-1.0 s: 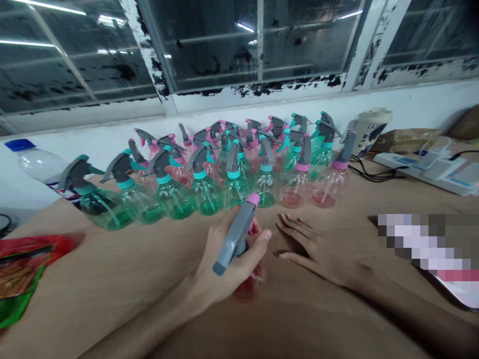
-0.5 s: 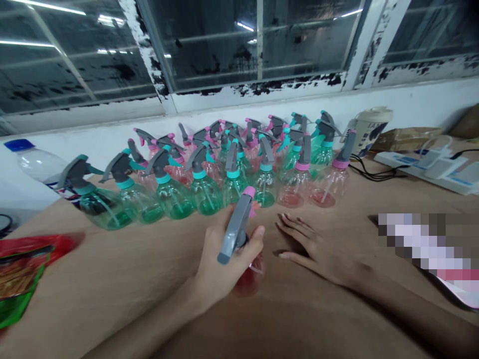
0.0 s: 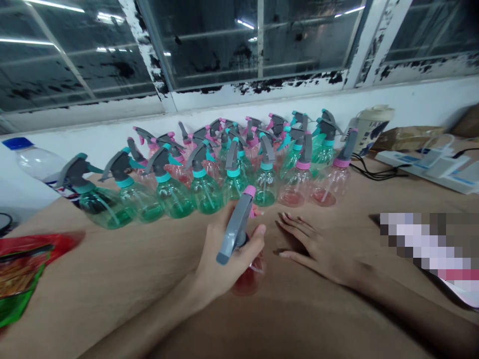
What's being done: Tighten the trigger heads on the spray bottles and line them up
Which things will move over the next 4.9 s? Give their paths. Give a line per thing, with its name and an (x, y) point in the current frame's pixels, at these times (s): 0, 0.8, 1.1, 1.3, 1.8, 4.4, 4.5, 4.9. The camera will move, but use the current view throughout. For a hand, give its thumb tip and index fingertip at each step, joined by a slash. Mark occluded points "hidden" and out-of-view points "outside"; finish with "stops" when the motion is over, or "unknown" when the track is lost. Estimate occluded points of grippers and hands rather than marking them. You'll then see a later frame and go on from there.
pink spray bottle with grey trigger: (242, 249) (243, 246) (243, 247) (242, 248) (243, 244) (363, 177) stops
green spray bottle with grey trigger: (97, 197) (97, 197) (97, 197) (97, 197) (97, 197) hidden hidden (81, 252)
right hand: (285, 254)/(279, 221) (286, 255)/(280, 219) (286, 261)/(282, 219) (285, 267)/(280, 219) (256, 310)/(252, 238) (274, 300)/(266, 264) (265, 311)/(257, 275) (260, 309)/(252, 275)

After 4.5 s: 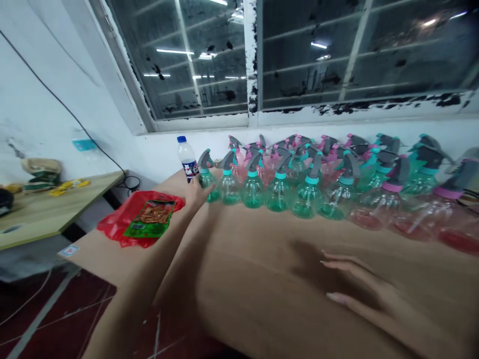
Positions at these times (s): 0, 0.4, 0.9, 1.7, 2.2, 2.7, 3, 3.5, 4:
green spray bottle with grey trigger: hidden (207, 203) (339, 244) (357, 231) (369, 215) (369, 214) (367, 215) (370, 213) hidden
right hand: (335, 293)/(325, 265) (328, 292)/(319, 264) (318, 285)/(319, 238) (339, 270)/(327, 228) (347, 244)/(341, 223) stops

